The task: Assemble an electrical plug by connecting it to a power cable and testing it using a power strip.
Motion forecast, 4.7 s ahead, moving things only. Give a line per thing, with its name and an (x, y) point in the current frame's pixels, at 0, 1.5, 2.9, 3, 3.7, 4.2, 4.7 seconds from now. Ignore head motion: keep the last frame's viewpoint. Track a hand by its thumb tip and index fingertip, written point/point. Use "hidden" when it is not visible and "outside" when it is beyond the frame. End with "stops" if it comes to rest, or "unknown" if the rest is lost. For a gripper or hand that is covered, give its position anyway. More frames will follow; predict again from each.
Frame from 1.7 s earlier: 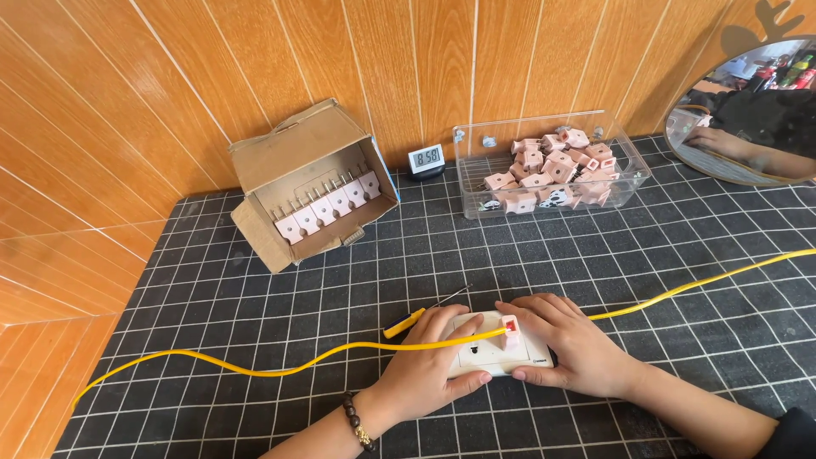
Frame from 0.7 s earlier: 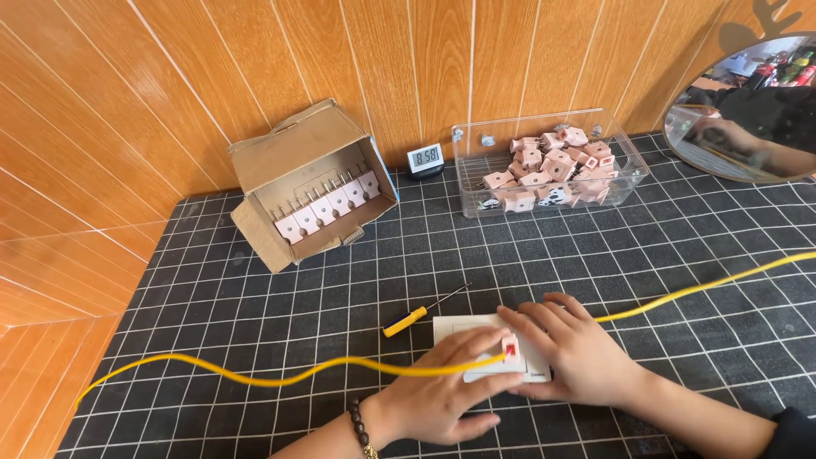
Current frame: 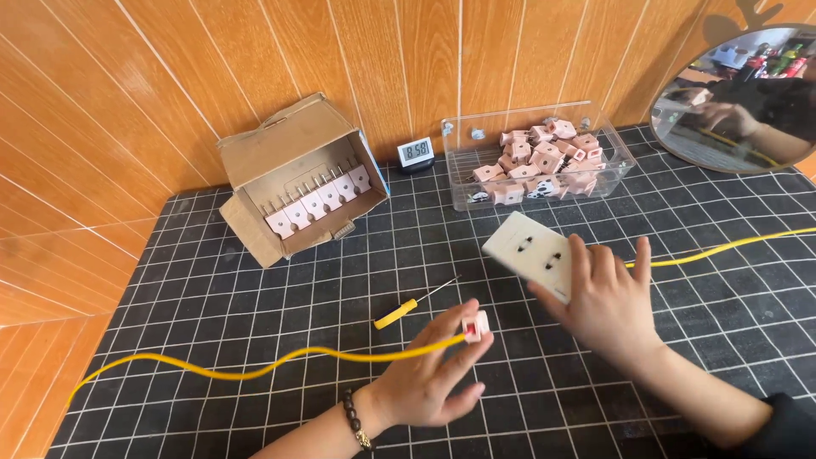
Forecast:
white power strip: (538, 255) (590, 255) stops
yellow power cable: (261, 372) (261, 373) (280, 379) (280, 378) (283, 364) stops
yellow-handled screwdriver: (411, 305) (411, 305) (443, 340) (443, 341) (438, 329) stops
pink plug body: (476, 326) (485, 331) (510, 323) (511, 323) (509, 314) stops
left hand: (484, 386)/(491, 338) (493, 405)/(497, 331) (439, 348)/(444, 329) (441, 348)/(446, 330) (431, 340)/(438, 323) (425, 321)/(438, 315) (429, 326)/(436, 307)
right hand: (529, 290)/(575, 239) (505, 320)/(479, 349) (524, 311)/(492, 303) (525, 312)/(492, 303) (516, 323)/(501, 295) (512, 323)/(507, 292) (513, 320)/(507, 290)

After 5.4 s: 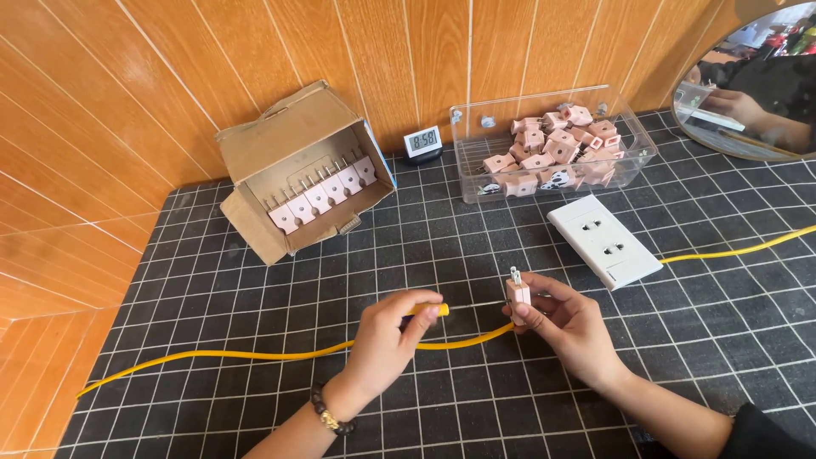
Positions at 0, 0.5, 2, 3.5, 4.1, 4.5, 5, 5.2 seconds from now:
left hand: (434, 315)/(444, 304) (429, 307)/(440, 309) (444, 314)/(452, 283) (440, 312)/(448, 288) (436, 304)/(444, 297) (437, 318)/(443, 298) (447, 327)/(447, 307) (445, 323)/(448, 299)
right hand: (521, 312)/(518, 278) (519, 316)/(517, 281) (524, 292)/(518, 265) (520, 302)/(515, 282) (516, 304)/(511, 283) (526, 297)/(508, 283) (524, 301)/(519, 296) (527, 295)/(518, 303)

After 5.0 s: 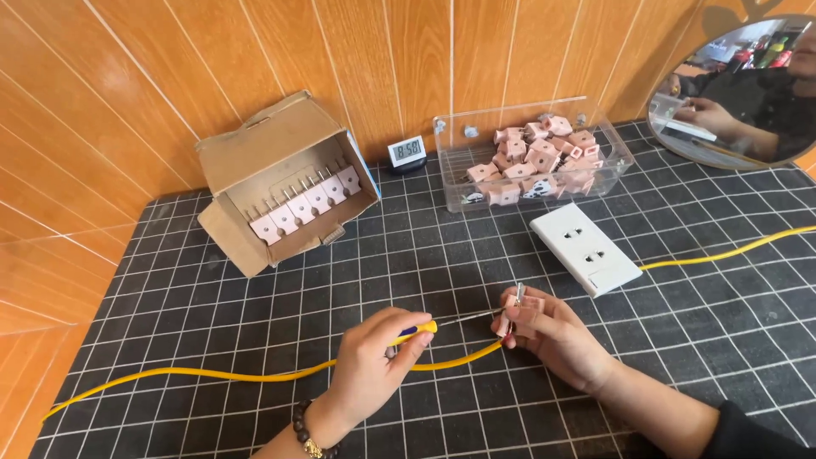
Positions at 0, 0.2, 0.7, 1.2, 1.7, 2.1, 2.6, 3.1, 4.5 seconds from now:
yellow power cable: (268, 379) (270, 374) (276, 373) (272, 372) (270, 373) (274, 375) (269, 366) (267, 364) (271, 359)
yellow-handled screwdriver: (428, 326) (431, 324) (454, 383) (447, 380) (449, 383) (456, 392) (439, 331) (431, 318) (427, 322)
pink plug body: (510, 316) (508, 317) (511, 316) (541, 285) stops
pink plug cover half: (529, 312) (537, 314) (536, 314) (555, 281) (548, 287) hidden hidden hidden hidden
metal plug prong: hidden hidden hidden (499, 278) (503, 285) (506, 298) (494, 291) stops
left hand: (429, 338)/(429, 318) (428, 335)/(431, 310) (465, 374)/(457, 365) (465, 368)/(454, 366) (464, 370)/(455, 368) (463, 375)/(457, 370) (444, 343)/(440, 311) (431, 327)/(438, 306) (440, 339)/(432, 324)
right hand: (507, 310)/(502, 305) (511, 305)/(502, 312) (511, 301)/(499, 314) (533, 282)/(523, 276) (526, 293)/(533, 261) (519, 302)/(511, 303) (516, 301)/(500, 300) stops

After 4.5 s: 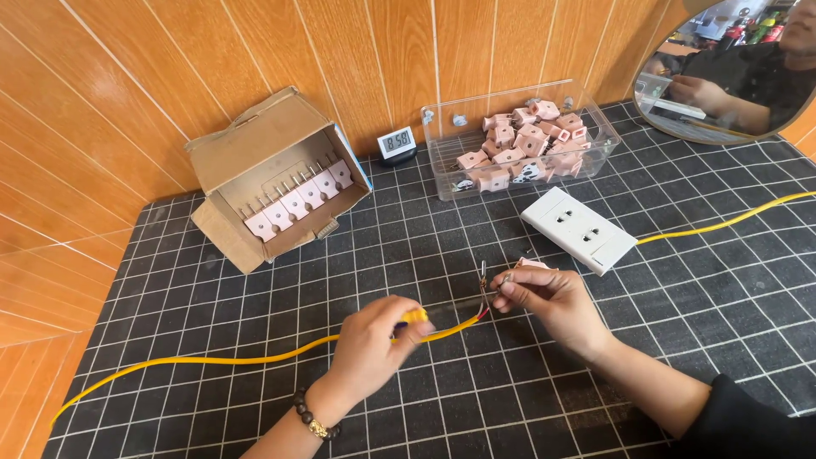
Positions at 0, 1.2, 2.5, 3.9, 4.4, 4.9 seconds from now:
yellow-handled screwdriver: (418, 315) (446, 362) (422, 310) (422, 311) (423, 306) (428, 347)
left hand: (432, 331)/(423, 316) (442, 364)/(443, 349) (424, 315)/(428, 297) (413, 308)/(423, 294) (420, 308)/(426, 288) (423, 352)/(429, 335)

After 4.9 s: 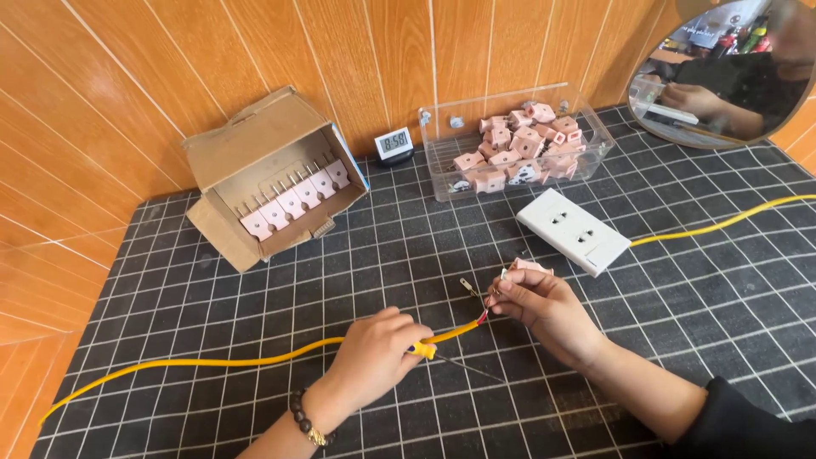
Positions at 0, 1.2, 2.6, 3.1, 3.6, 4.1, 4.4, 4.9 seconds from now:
yellow power cable: (255, 362) (231, 318) stops
yellow-handled screwdriver: (427, 351) (436, 324) (441, 359) (453, 364) (429, 326) (450, 324) (443, 320) (444, 318)
pink plug body: (529, 266) (529, 266) (487, 349) (491, 351) (498, 329) (515, 301) stops
metal plug prong: (501, 279) (478, 320) (471, 344) (481, 351) (482, 324) (502, 292) stops
left hand: (422, 355)/(428, 339) (434, 314)/(446, 293) (451, 351)/(471, 334) (461, 355)/(477, 343) (450, 337)/(433, 302) (449, 333)/(448, 317) (439, 327)/(442, 315) (442, 331)/(449, 317)
right hand: (504, 285)/(497, 287) (486, 326)/(473, 321) (477, 368)/(475, 380) (475, 364)/(483, 387) (485, 342)/(475, 348) (501, 306)/(519, 341) (504, 308)/(515, 337) (504, 308)/(518, 330)

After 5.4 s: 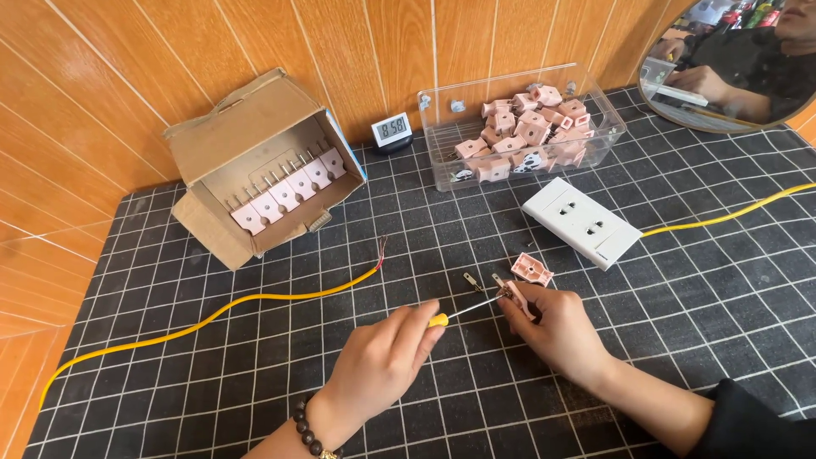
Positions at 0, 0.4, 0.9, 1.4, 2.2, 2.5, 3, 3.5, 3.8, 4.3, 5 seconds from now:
yellow-handled screwdriver: (440, 320) (445, 319) (446, 319) (445, 313) (424, 371) (431, 378) (414, 375) (419, 386) (422, 388) (425, 389) (427, 298)
pink plug body: (515, 298) (515, 300) (515, 301) (518, 292) (512, 305) (510, 313) (490, 332) (489, 345) (487, 350) (486, 355) (502, 303)
metal plug prong: (473, 282) (473, 282) (473, 282) (473, 282) (466, 308) (464, 314) (461, 325) (470, 344) (471, 346) (470, 350) (491, 291)
metal plug prong: (500, 283) (499, 284) (499, 286) (503, 281) (501, 280) (494, 290) (477, 311) (473, 322) (471, 328) (468, 335) (500, 280)
left hand: (441, 331)/(438, 314) (443, 333)/(445, 320) (446, 338)/(444, 310) (438, 327)/(445, 309) (449, 330)/(458, 301) (440, 330)/(461, 314) (447, 333)/(456, 318) (454, 346)/(467, 339) (458, 347)/(469, 340) (460, 349)/(467, 340) (430, 318)/(426, 290)
right hand: (503, 303)/(519, 327) (504, 303)/(518, 326) (504, 304)/(520, 328) (506, 295)/(505, 311) (507, 289)/(501, 320) (503, 296)/(497, 325) (481, 330)/(474, 350) (482, 338)/(480, 365) (479, 346)/(486, 373) (476, 355)/(482, 378) (497, 299)/(498, 327)

